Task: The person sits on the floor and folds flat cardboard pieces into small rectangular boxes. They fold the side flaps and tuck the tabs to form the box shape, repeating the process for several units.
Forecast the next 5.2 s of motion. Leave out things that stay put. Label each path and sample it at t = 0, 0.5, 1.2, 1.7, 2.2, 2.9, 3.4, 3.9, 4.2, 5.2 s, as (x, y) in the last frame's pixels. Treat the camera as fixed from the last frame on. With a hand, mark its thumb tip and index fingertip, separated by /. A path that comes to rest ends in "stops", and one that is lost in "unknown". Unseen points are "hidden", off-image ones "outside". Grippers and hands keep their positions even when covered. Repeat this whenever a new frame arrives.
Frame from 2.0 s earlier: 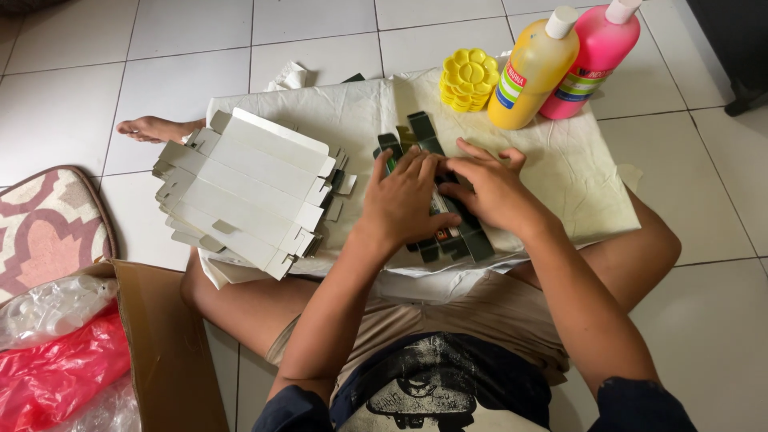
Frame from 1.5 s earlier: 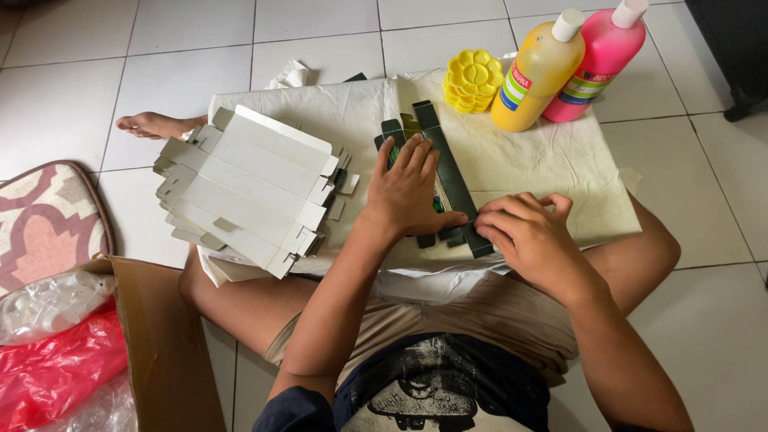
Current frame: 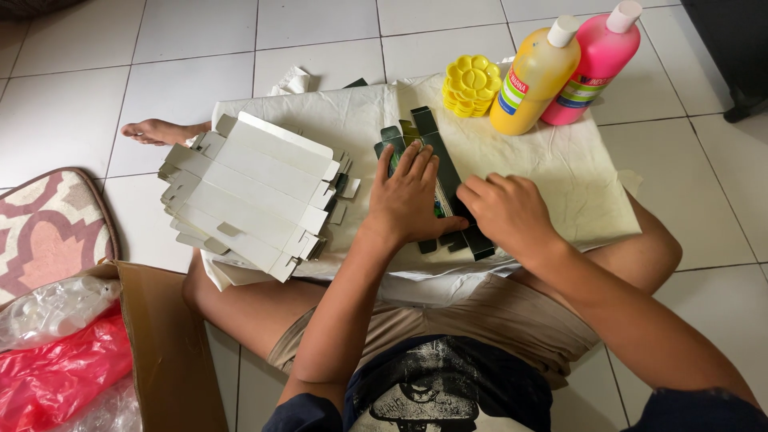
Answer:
dark green and white cardboard box blank: (437, 187) (437, 187) (438, 187) (437, 188) (451, 216) (473, 248) (463, 206) (466, 203) (468, 199) (462, 208)
left hand: (468, 227)/(434, 162) (472, 224)/(435, 160) (471, 225)/(435, 161) (471, 226)/(435, 161) (453, 265)/(464, 212) (447, 246)/(446, 235) (435, 211)/(436, 175) (416, 190)/(427, 178) (426, 182)/(434, 182) (439, 216)/(441, 209)
right hand: (468, 194)/(473, 202) (485, 212)/(486, 216) (435, 134)/(446, 136) (476, 202)/(482, 204) (492, 203)/(476, 193) (502, 251)/(502, 237) (470, 200)/(470, 173) (499, 196)/(481, 171) (512, 183)/(489, 173) (491, 219)/(484, 207)

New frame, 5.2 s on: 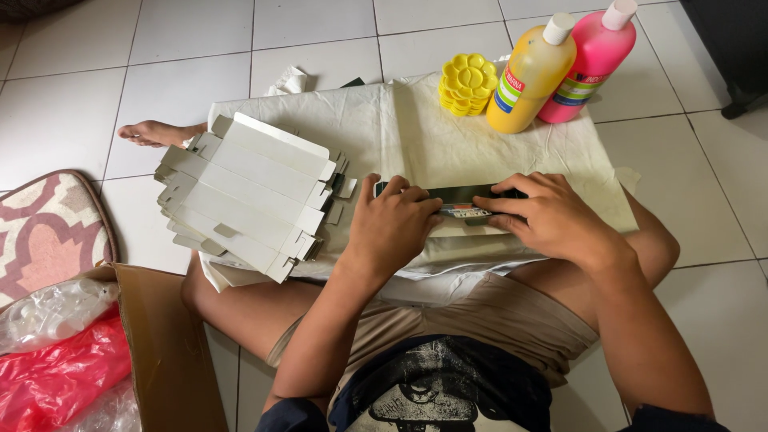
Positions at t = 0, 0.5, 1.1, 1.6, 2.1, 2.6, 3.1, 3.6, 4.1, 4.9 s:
dark green and white cardboard box blank: (458, 208) (462, 210) (474, 212) (474, 218) (447, 205) (452, 200) stops
left hand: (436, 216)/(437, 209) (435, 214)/(425, 208) (434, 197)/(420, 193) (450, 232)/(459, 222) (456, 229)/(430, 180) stops
right hand: (488, 219)/(480, 207) (500, 210)/(498, 202) (516, 189)/(509, 179) (471, 215)/(480, 198) (454, 190)/(447, 189) (470, 232)/(463, 234) (451, 230)/(462, 225) (442, 165)/(448, 167) (443, 154)/(452, 158) (469, 239)/(475, 243)

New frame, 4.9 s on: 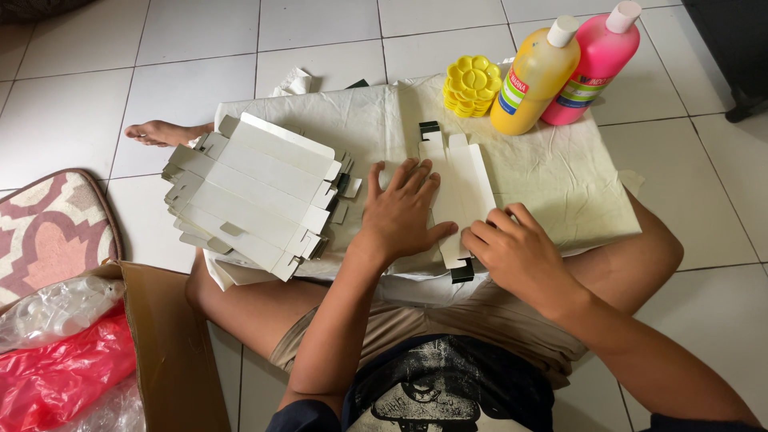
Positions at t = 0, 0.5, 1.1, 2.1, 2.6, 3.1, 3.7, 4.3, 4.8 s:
dark green and white cardboard box blank: (457, 199) (455, 200) (459, 201) (459, 199) (458, 201) (462, 204) (475, 211) (467, 193) (471, 202)
left hand: (460, 225)/(435, 179) (458, 226)/(435, 179) (459, 226)/(436, 180) (456, 223)/(435, 180) (458, 225)/(435, 180) (448, 218)/(436, 175) (441, 223)/(440, 198) (433, 185)/(441, 191) (453, 235)/(453, 189)
right hand: (473, 238)/(479, 243) (461, 212)/(459, 210) (445, 150)/(450, 154) (478, 241)/(486, 249) (450, 171)/(451, 172) (476, 190)/(466, 170) (501, 209)/(501, 156) (513, 198)/(500, 188) (506, 230)/(501, 200)

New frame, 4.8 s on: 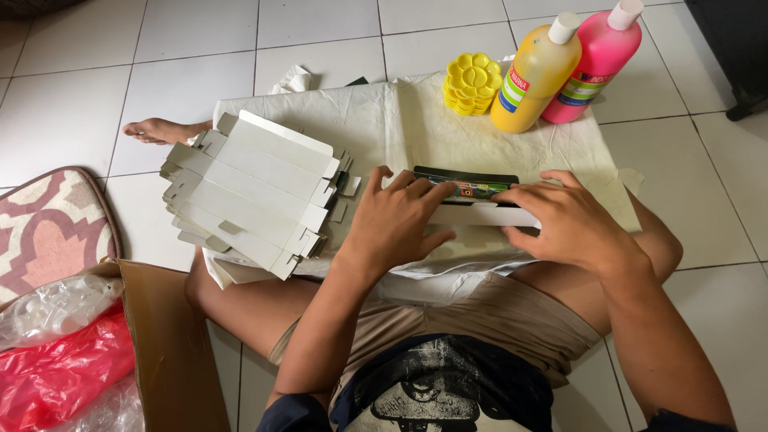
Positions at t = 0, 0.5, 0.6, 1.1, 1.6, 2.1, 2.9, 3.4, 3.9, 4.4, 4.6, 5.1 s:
dark green and white cardboard box blank: (470, 200) (476, 188) (476, 186) (474, 184) (459, 210) (443, 197) stops
left hand: (452, 234)/(452, 188) (451, 193)/(447, 174) (452, 194)/(449, 172) (453, 198)/(457, 188) (469, 225)/(460, 222) (452, 217)/(433, 184) (456, 227)/(433, 182) (455, 226)/(432, 182) stops
right hand: (505, 229)/(501, 198) (504, 187)/(505, 177) (501, 182)/(504, 173) (492, 193)/(491, 183) (478, 212)/(459, 194) (456, 188)/(452, 182) (460, 178)/(452, 178) (436, 147)/(443, 147) (466, 201)/(465, 209) (467, 206)/(462, 202) (454, 170)/(449, 168) (443, 158)/(448, 161)

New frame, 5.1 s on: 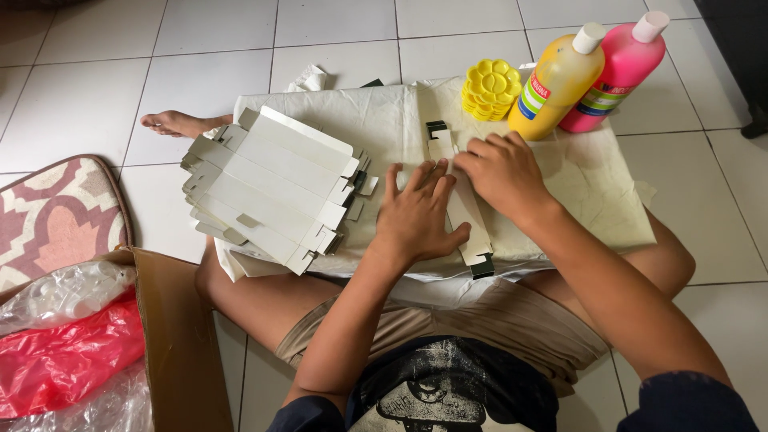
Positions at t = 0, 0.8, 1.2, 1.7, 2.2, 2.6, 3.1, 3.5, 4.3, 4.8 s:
dark green and white cardboard box blank: (461, 200) (475, 219) (484, 221) (487, 197) (484, 210) (489, 216) (479, 227) (480, 208) (482, 190) (478, 198)
left hand: (473, 224)/(449, 183) (452, 238)/(475, 211) (476, 229)/(463, 202) (447, 217)/(466, 189) (460, 194)/(458, 180) (455, 191)/(459, 181) (460, 197)/(456, 201) (452, 207)/(453, 181) (427, 162)/(448, 169) (457, 208)/(452, 187)
right hand: (460, 161)/(465, 165) (502, 206)/(483, 180) (515, 225)/(506, 188) (540, 189)/(525, 188) (539, 212)/(518, 203) (515, 253)/(519, 219) (491, 199)/(494, 201) (510, 179)/(513, 175) (517, 172)/(521, 170) (511, 195)/(513, 188)

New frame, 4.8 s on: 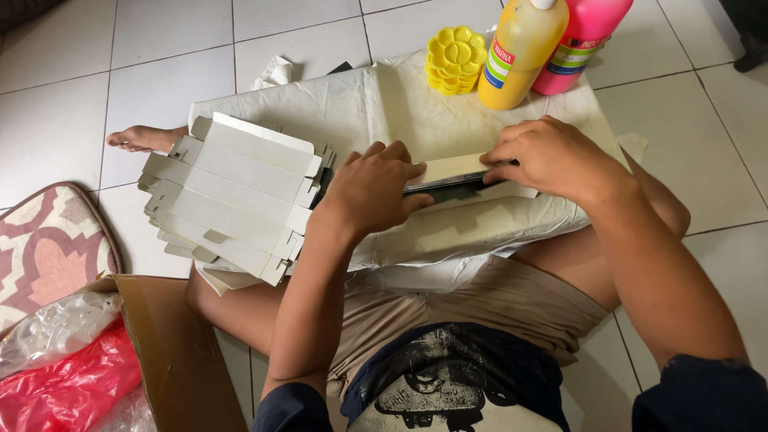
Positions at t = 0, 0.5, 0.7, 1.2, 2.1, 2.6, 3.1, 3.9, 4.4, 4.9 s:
dark green and white cardboard box blank: (451, 182) (451, 197) (447, 193) (447, 194) (449, 195) (471, 198) (461, 188) stops
left hand: (429, 197)/(423, 174) (430, 211)/(415, 186) (430, 199)/(424, 184) (430, 201)/(424, 169) (432, 207)/(428, 176) (428, 193)/(430, 182) (427, 188)/(424, 172) (433, 195)/(424, 173) (439, 204)/(428, 170) (440, 209)/(429, 173)
right hand: (487, 173)/(488, 166) (458, 198)/(459, 173) (450, 201)/(447, 171) (448, 195)/(451, 163) (450, 188)/(458, 166) (435, 201)/(440, 191) (432, 196)/(442, 188) (438, 198)/(445, 197) (447, 206)/(441, 186) (447, 209)/(443, 190)

